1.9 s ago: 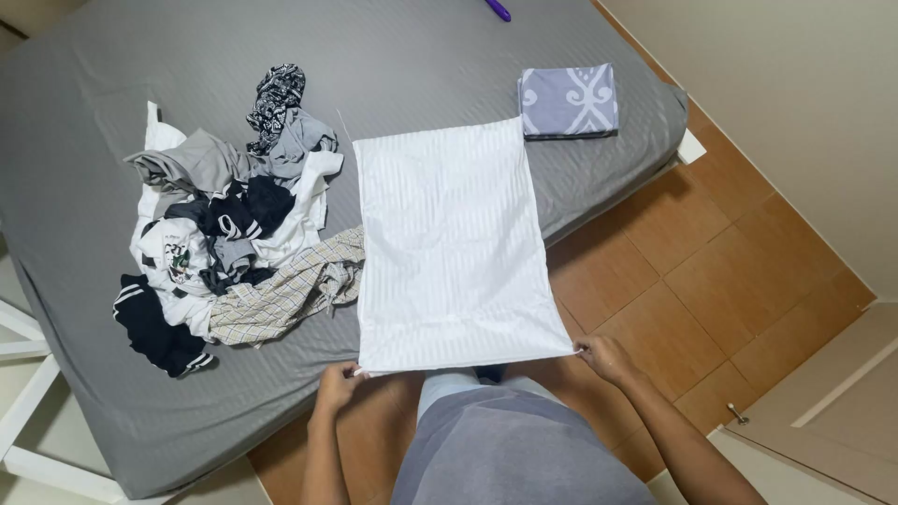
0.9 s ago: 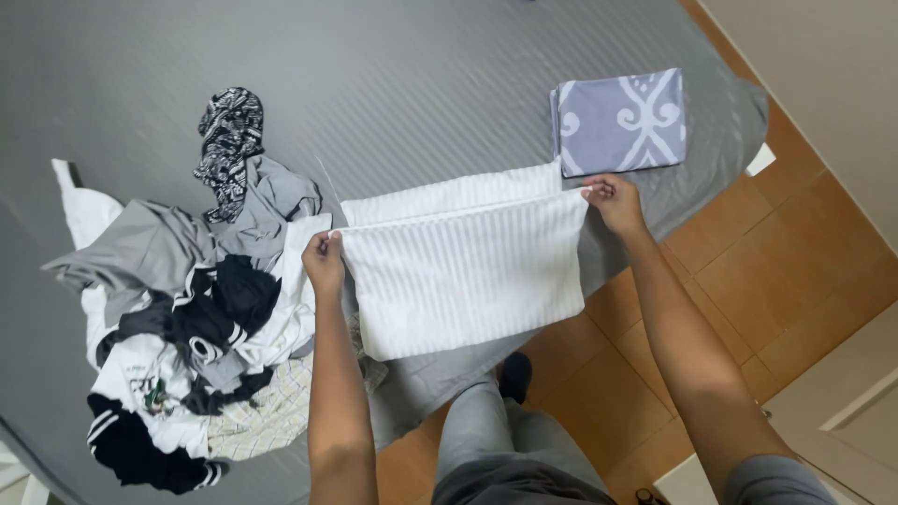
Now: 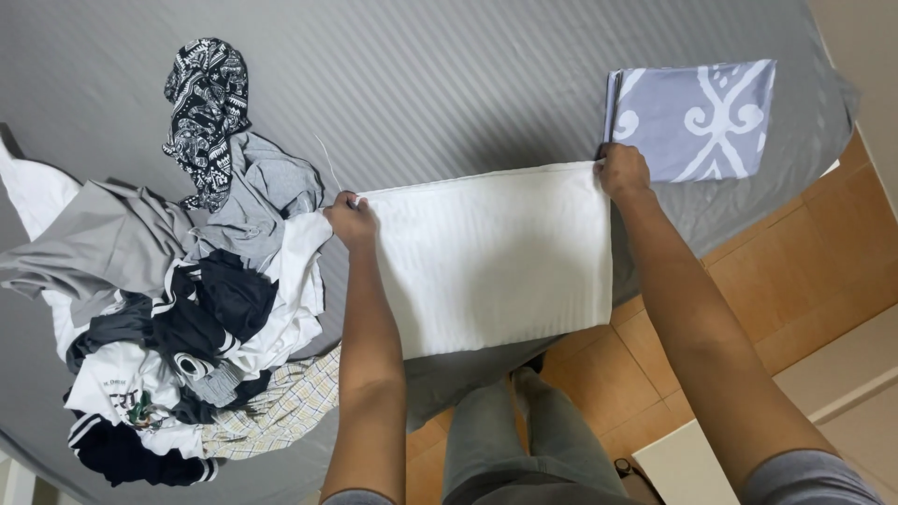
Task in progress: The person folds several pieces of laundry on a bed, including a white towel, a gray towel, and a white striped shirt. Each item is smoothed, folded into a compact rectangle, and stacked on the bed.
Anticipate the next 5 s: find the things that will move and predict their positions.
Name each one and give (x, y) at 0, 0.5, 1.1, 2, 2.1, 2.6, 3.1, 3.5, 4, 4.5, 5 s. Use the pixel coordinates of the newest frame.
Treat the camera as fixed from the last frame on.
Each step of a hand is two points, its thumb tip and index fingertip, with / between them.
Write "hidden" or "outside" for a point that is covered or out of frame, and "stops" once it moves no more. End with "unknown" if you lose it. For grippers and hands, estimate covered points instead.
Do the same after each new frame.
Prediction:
white striped pillowcase: (491, 260) (480, 284) (494, 337) (492, 265) (497, 268) (503, 243) (500, 249) (497, 251) (495, 253) (501, 265) (516, 326)
left hand: (361, 200)/(353, 199) (337, 217)/(329, 207) (208, 373)/(199, 361) (396, 343)/(393, 341) (385, 292)/(384, 298) (372, 208)/(376, 213) (364, 206)/(362, 208) (374, 215)/(371, 223) (363, 207)/(359, 212) (358, 217)/(359, 220) (335, 294)/(334, 288)
right hand: (599, 164)/(602, 155) (622, 201)/(631, 203) (779, 292)/(799, 276) (614, 304)/(612, 290) (602, 281)/(602, 267) (609, 198)/(620, 192) (610, 183)/(620, 198) (599, 155)/(615, 149) (595, 140)/(607, 140) (615, 155)/(615, 150) (692, 249)/(691, 239)

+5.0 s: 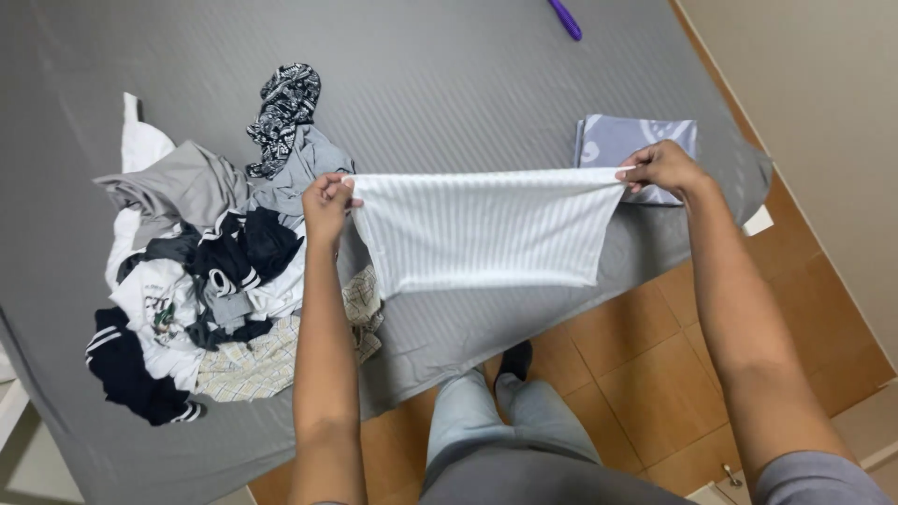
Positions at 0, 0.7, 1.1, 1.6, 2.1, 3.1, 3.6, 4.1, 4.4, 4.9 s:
white striped pillowcase: (485, 229) (472, 190) (476, 241) (478, 236) (482, 237) (464, 246) (473, 247) stops
left hand: (349, 181)/(350, 179) (346, 279)/(345, 270) (389, 337)/(387, 333) (381, 250)/(377, 251) (380, 219)/(376, 227) (380, 307)/(375, 313) (423, 278)/(396, 266) (430, 246)/(403, 231) (429, 230)/(402, 212) (411, 311)/(382, 304)
right hand: (618, 177)/(619, 174) (622, 222)/(625, 213) (592, 296)/(589, 293) (570, 213)/(576, 205) (569, 183)/(575, 188) (566, 264)/(571, 264) (423, 269)/(423, 246) (480, 220)/(486, 199) (502, 199)/(511, 176) (510, 290)/(518, 266)

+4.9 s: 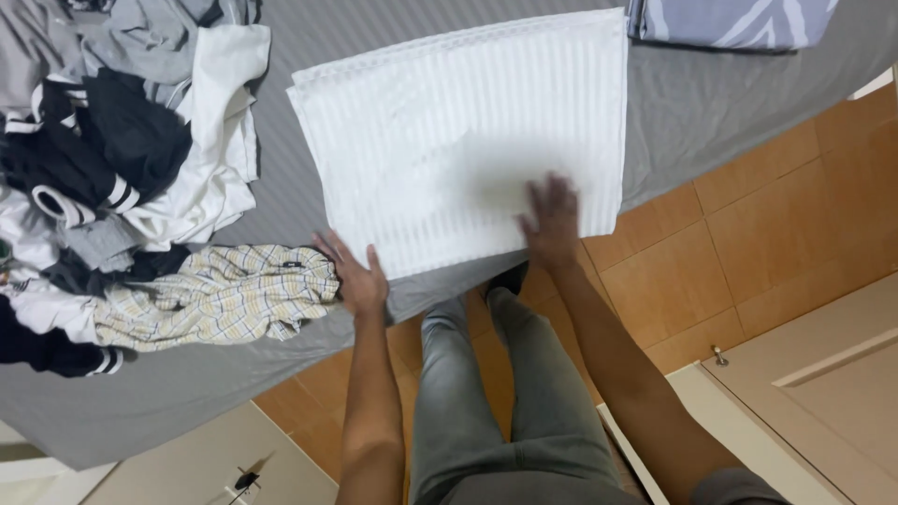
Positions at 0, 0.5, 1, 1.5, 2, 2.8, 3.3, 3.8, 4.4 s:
white striped pillowcase: (467, 140) (480, 145) (481, 146) (447, 150) (465, 176) (353, 215) (345, 183) (345, 187) (366, 187)
left hand: (369, 243)/(324, 231) (361, 262)/(359, 274) (423, 265)/(436, 283) (561, 233)/(556, 234) (580, 273)/(563, 272) (352, 308)/(361, 311) (331, 281)/(342, 284) (318, 290)/(319, 292) (383, 255)/(320, 235)
right hand: (517, 216)/(533, 180) (610, 220)/(613, 224) (636, 182)/(649, 174) (587, 56)/(610, 57) (615, 79)/(639, 62) (285, 117)/(291, 117) (247, 86)/(257, 87) (311, 180)/(300, 139) (278, 114)/(275, 102)

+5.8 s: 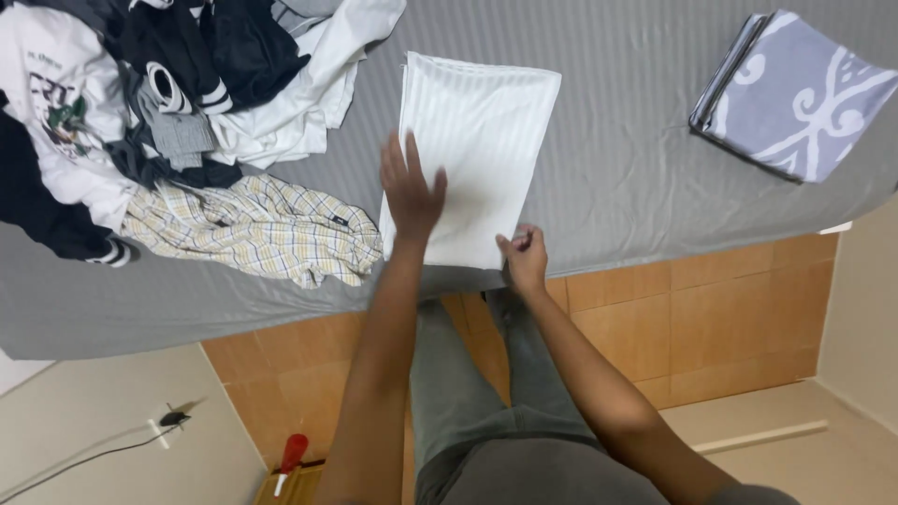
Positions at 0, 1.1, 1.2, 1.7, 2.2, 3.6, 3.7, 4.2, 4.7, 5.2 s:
white striped pillowcase: (469, 160) (506, 102) (504, 103) (514, 121) (506, 120) (537, 174) (536, 171) (537, 199) (570, 166) (548, 168)
left hand: (442, 170)/(410, 134) (409, 155)/(402, 158) (403, 152)/(401, 159) (451, 143)/(422, 106) (459, 90)/(430, 27) (434, 190)/(405, 159) (426, 176)/(411, 156) (421, 215)/(414, 202) (490, 128)/(487, 121) (541, 72)/(526, 74)
right hand: (500, 235)/(521, 224) (595, 157)/(613, 160) (571, 163)/(590, 166) (514, 152)/(541, 132) (584, 99)/(625, 75) (508, 252)/(525, 251) (491, 249)/(505, 245) (507, 298)/(522, 294) (576, 260)/(589, 238) (607, 194)/(600, 194)

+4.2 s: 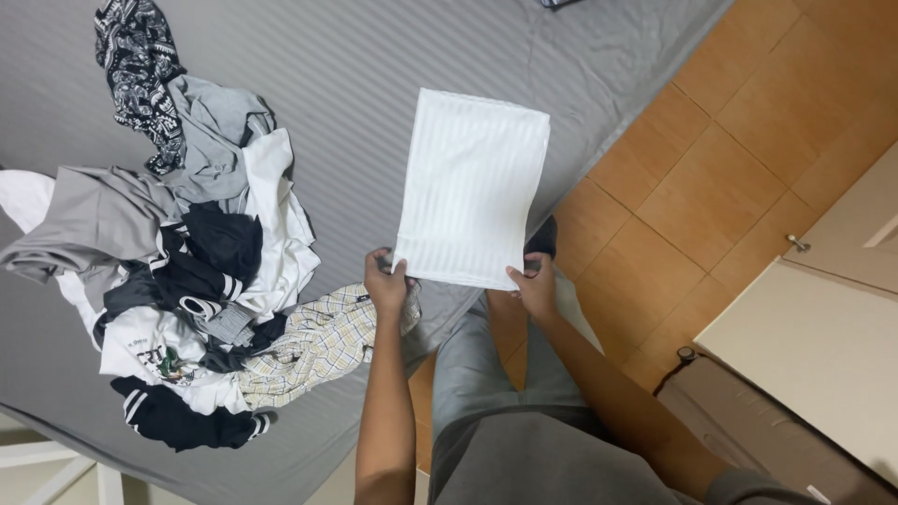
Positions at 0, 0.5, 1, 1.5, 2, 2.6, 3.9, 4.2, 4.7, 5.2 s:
white striped pillowcase: (471, 188) (456, 154) (454, 158) (453, 164) (425, 141) (433, 156) (557, 124) outside outside outside
left hand: (402, 260)/(392, 256) (388, 178)/(386, 175) (396, 118)/(392, 125) (402, 148)/(386, 150) (389, 180)/(352, 179) (428, 189)/(379, 168) (461, 149)/(462, 149) (486, 26)/(472, 32) (522, 8)/outside (569, 18)/outside
right hand: (509, 269)/(524, 258) (513, 211)/(512, 189) (511, 146)/(511, 148) (503, 145)/(518, 145) (435, 152)/(440, 125) (430, 160)/(430, 123) (631, 116)/(636, 106) (677, 9)/outside outside outside

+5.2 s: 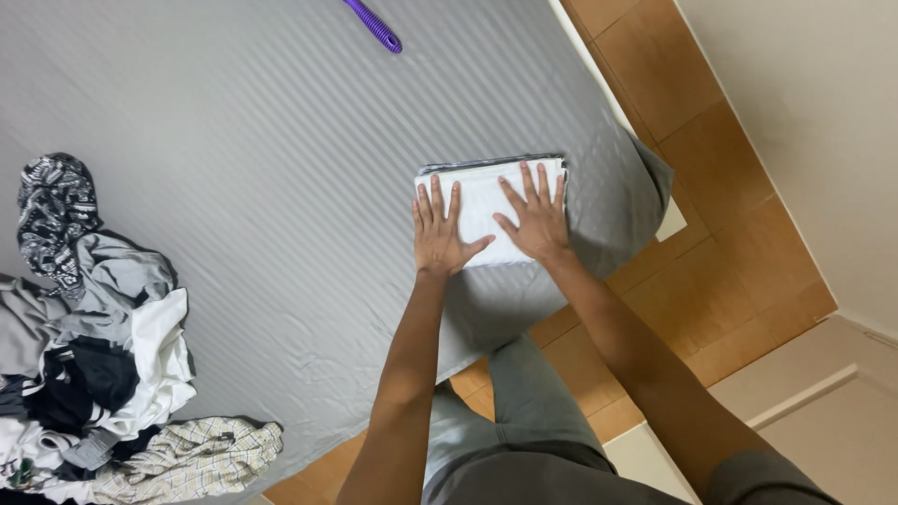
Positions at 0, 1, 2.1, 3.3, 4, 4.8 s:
white striped pillowcase: (490, 210) (496, 245) stops
plain gray cloth: (28, 317) (28, 317) (28, 317) outside (242, 417) outside
left hand: (493, 235)/(449, 181) (423, 348)/(370, 300) outside/(201, 500) outside outside outside
right hand: (496, 214)/(504, 176) (547, 287)/(571, 253) (280, 495)/(228, 490) (49, 500)/outside outside outside

